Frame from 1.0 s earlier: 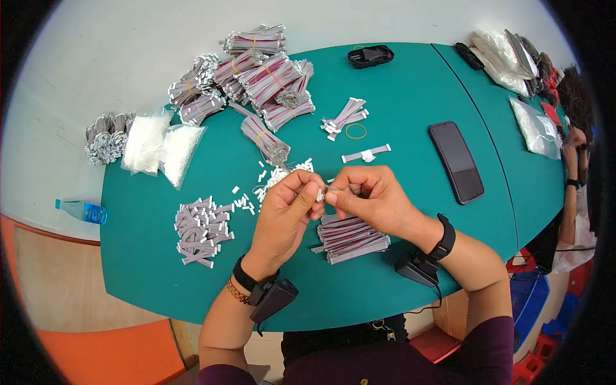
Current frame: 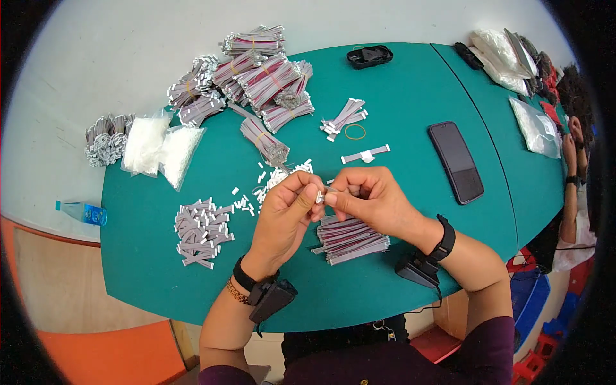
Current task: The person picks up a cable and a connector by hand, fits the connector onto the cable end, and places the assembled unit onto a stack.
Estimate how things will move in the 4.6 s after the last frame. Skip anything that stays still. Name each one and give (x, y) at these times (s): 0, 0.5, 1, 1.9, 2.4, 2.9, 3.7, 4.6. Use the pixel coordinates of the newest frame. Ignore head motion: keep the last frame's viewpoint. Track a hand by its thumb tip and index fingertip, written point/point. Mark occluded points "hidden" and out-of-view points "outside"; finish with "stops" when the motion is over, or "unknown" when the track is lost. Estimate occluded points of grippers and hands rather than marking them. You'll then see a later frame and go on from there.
short grey ribbon cable: (339, 193) (343, 196) (343, 195) (347, 195) (349, 192) (351, 190) (353, 191) (344, 192)
right hand: (328, 197)/(336, 207) (328, 199)/(335, 207) (329, 200)/(336, 207) (331, 199)/(346, 206) (334, 194)/(347, 202) (335, 193)/(346, 200) (335, 196)/(349, 202) (330, 197)/(337, 206)

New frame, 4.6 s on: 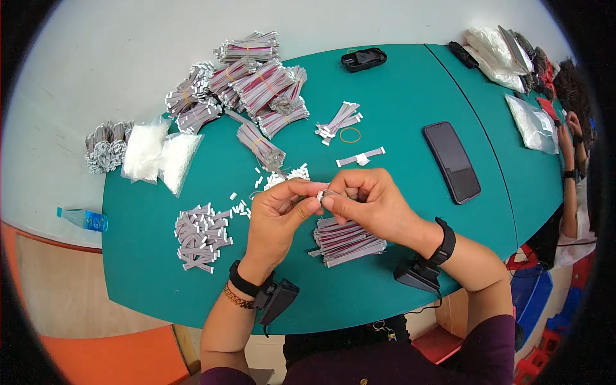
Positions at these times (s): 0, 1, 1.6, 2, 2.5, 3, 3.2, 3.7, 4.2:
short grey ribbon cable: (339, 195) (331, 199) (327, 199) (327, 202) (326, 203) (326, 204) (324, 204) (318, 203) (311, 201)
left hand: (319, 203)/(322, 187) (314, 194)/(315, 190) (311, 190)/(315, 202) (310, 188)/(313, 204) (310, 189)/(314, 204) (315, 194)/(313, 206) (317, 196)/(314, 208) (314, 194)/(310, 204) (306, 189)/(303, 196)

